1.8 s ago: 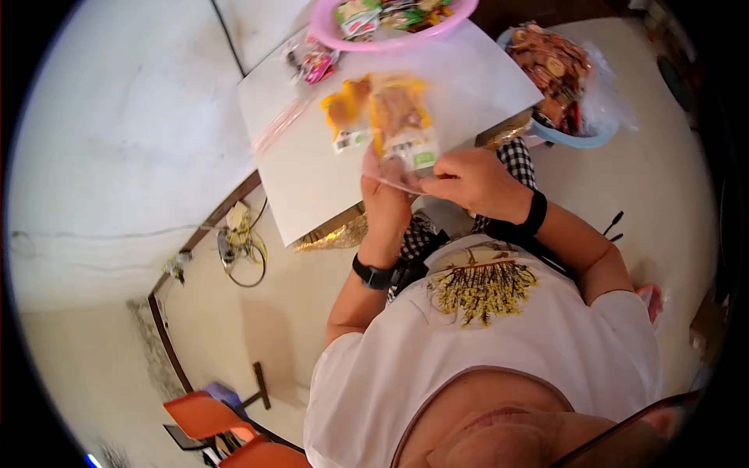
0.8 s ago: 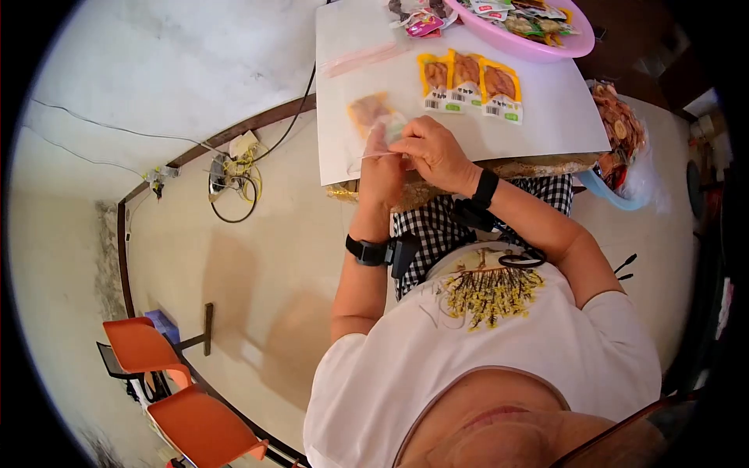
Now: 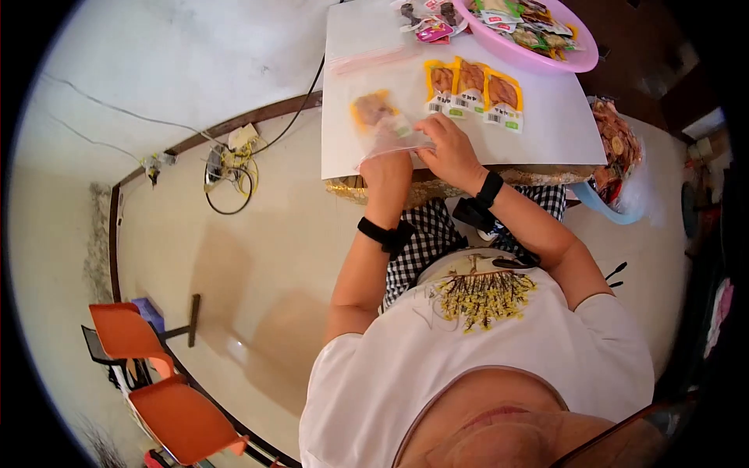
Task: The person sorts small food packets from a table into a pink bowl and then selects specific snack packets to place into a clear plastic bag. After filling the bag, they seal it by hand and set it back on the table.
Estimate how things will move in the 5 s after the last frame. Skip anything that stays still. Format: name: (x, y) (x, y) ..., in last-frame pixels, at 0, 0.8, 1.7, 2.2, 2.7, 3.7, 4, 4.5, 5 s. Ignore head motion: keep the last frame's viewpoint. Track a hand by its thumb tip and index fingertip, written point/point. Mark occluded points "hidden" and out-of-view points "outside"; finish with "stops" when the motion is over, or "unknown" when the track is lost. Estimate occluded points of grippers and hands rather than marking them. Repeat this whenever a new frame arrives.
clear zip bag: (383, 117) (392, 111) (382, 111) (384, 113) (390, 107) (382, 117) (381, 115) (393, 109) (406, 112)
yellow snack packet: (377, 115) (378, 92) stops
yellow snack packet: (440, 85) (440, 85) (438, 84) (441, 80) (450, 90) (366, 208) (382, 174) (403, 121) (417, 107)
left hand: (396, 146)/(390, 135) (416, 167)/(410, 168) (442, 106)/(429, 97) (449, 103)/(432, 86) (460, 109)/(438, 84) (351, 224)/(342, 202) (371, 189)/(366, 171) (401, 136)/(398, 113) (409, 133)/(411, 115)
right hand: (428, 142)/(416, 134) (427, 155)/(420, 147) (421, 167)/(413, 147) (423, 166)/(417, 152) (420, 171)/(417, 150) (419, 152)/(418, 144) (417, 151)/(413, 142) (421, 157)/(409, 145) (427, 162)/(424, 156)

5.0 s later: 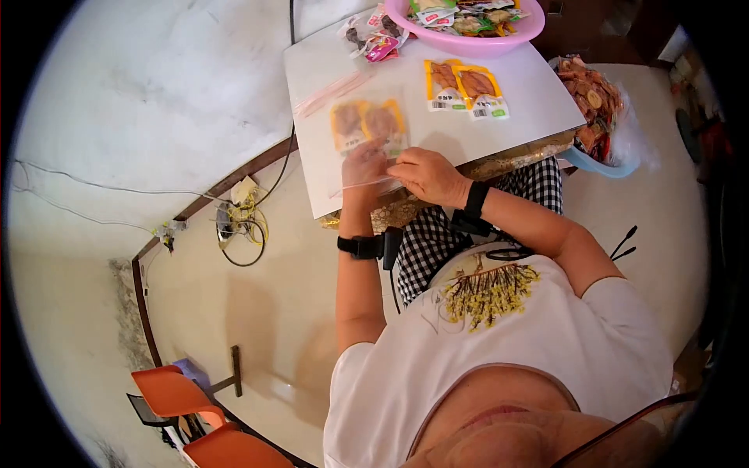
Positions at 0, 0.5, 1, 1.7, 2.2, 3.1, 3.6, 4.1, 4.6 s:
clear zip bag: (369, 138) (368, 131) (380, 121) (370, 126) (364, 136) (352, 139) (352, 135) (357, 138) (366, 138)
yellow snack packet: (444, 84) (444, 84) (444, 84) (450, 83) (331, 185) (352, 177) (341, 133) (343, 124) (352, 126)
left hand: (382, 155)/(380, 137) (381, 150)/(381, 133) (413, 124)/(409, 126) (450, 88)/(438, 88) (318, 198)/(322, 187) (355, 189)/(348, 174) (343, 134)/(349, 125) (340, 138)/(324, 130) (358, 202)/(359, 178)
right hand: (401, 179)/(397, 175) (406, 179)/(402, 175) (406, 181)/(406, 177) (404, 182)/(398, 177) (394, 178)/(395, 175) (380, 167)/(368, 162) (373, 174)/(363, 169) (383, 185)/(372, 183) (393, 182)/(390, 180)

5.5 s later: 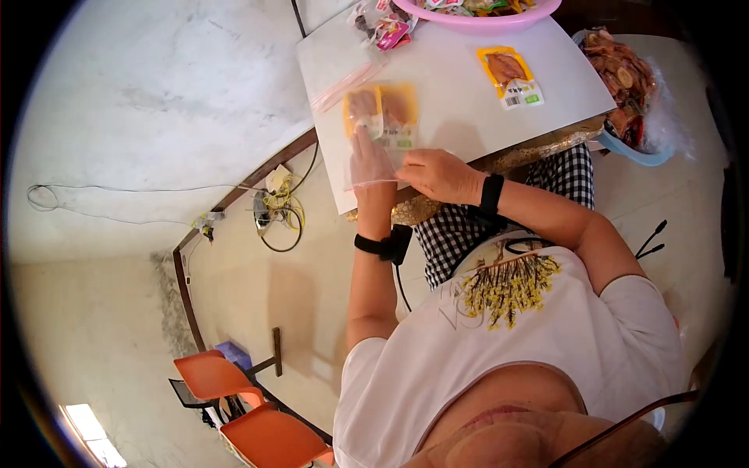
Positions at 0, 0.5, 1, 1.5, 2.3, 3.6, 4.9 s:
clear zip bag: (382, 131) (382, 127) (380, 114) (379, 125) (378, 132) (392, 132) (403, 127)
yellow snack packet: (509, 76) (509, 76) (509, 76) (518, 65) (362, 227) (404, 117) (417, 108)
left hand: (383, 155)/(382, 152) (382, 172)/(383, 162) (480, 98)/(456, 86) (529, 89)/(496, 67) (363, 243)/(358, 228) (398, 139)/(390, 117) (386, 185)/(391, 174)
right hand: (411, 182)/(409, 177) (412, 177)/(409, 175) (414, 185)/(407, 180) (407, 198)/(408, 186) (408, 175)/(406, 172) (421, 177)/(415, 174) (448, 174)/(439, 169)

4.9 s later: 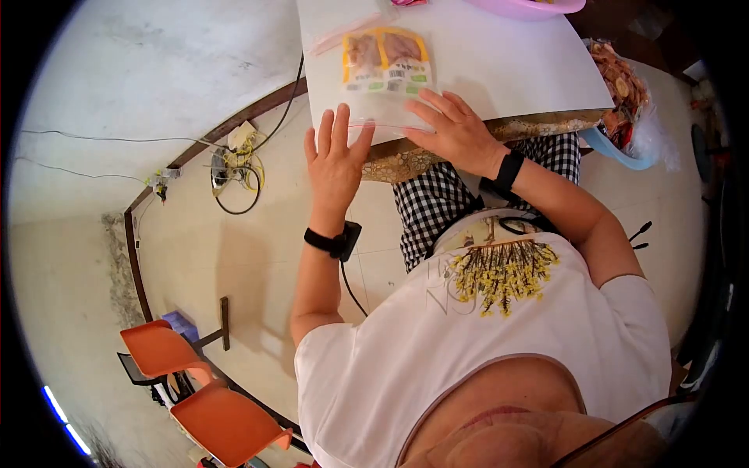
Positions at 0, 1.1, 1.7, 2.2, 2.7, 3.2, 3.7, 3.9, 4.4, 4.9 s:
clear zip bag: (384, 77) (383, 30) (394, 51) (402, 54) (404, 54) (404, 55) (401, 67) (406, 65) (403, 58) (405, 56)
left hand: (353, 141)/(362, 129) (319, 49)/(312, 48) (309, 36)/(302, 31) (309, 32)/(314, 33) (315, 24)/(316, 21) (313, 28)/(324, 23) (320, 21)/(327, 21) (319, 20)/(328, 20) (319, 27)/(326, 28) (315, 31)/(321, 34)
right hand: (428, 137)/(418, 130) outside outside outside outside outside (363, 9)/outside (371, 10)/(378, 4) outside outside

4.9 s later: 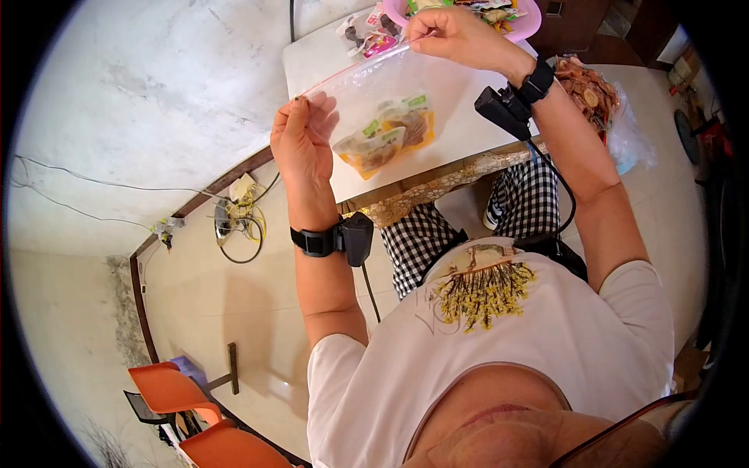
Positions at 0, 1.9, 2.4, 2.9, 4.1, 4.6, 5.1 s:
clear zip bag: (377, 111) (669, 294) (600, 349) (578, 332) hidden hidden hidden
green snack packet: hidden hidden hidden hidden outside (419, 2) (356, 5)
left hand: (296, 99)/(301, 101) (424, 144)/(413, 124) (426, 146)/(418, 129) (424, 147)/(418, 131) (365, 136)/(342, 117) (363, 134)/(340, 115) (355, 131)/(331, 113)
right hand: (413, 46)/(417, 46) (699, 295)/(697, 293) (618, 364)/(617, 360) (579, 353)/(577, 354) (609, 10)/(601, 6) outside (372, 1)/outside

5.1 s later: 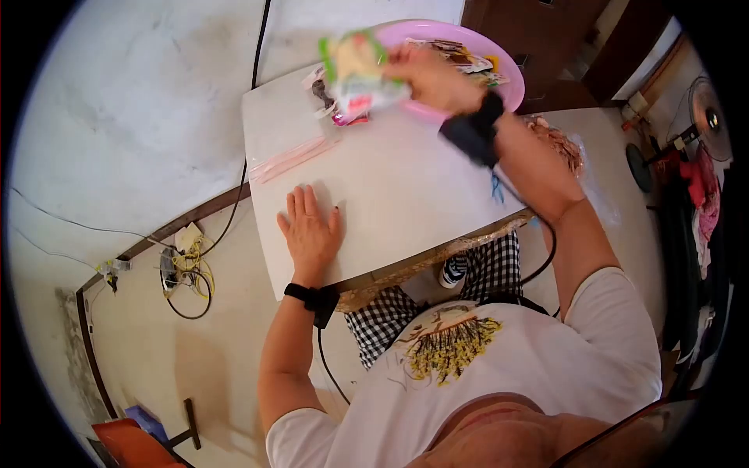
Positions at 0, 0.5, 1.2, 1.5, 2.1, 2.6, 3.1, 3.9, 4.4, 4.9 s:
green snack packet: (358, 73) (324, 182) stops
green snack packet: hidden (419, 69) (421, 65) (439, 51) (360, 168) stops
left hand: (332, 211)/(306, 188) (342, 216)/(320, 188) (344, 218)/(326, 192) stops
right hand: (379, 73)/(377, 69) (347, 163)/(347, 154) (429, 63)/(431, 56) (454, 48)/(447, 42) (378, 161)/(372, 152) (408, 55)/(415, 58) (412, 63)/(412, 59) (477, 50)/(478, 52) (411, 70)/(409, 62) (419, 82)/(410, 76)

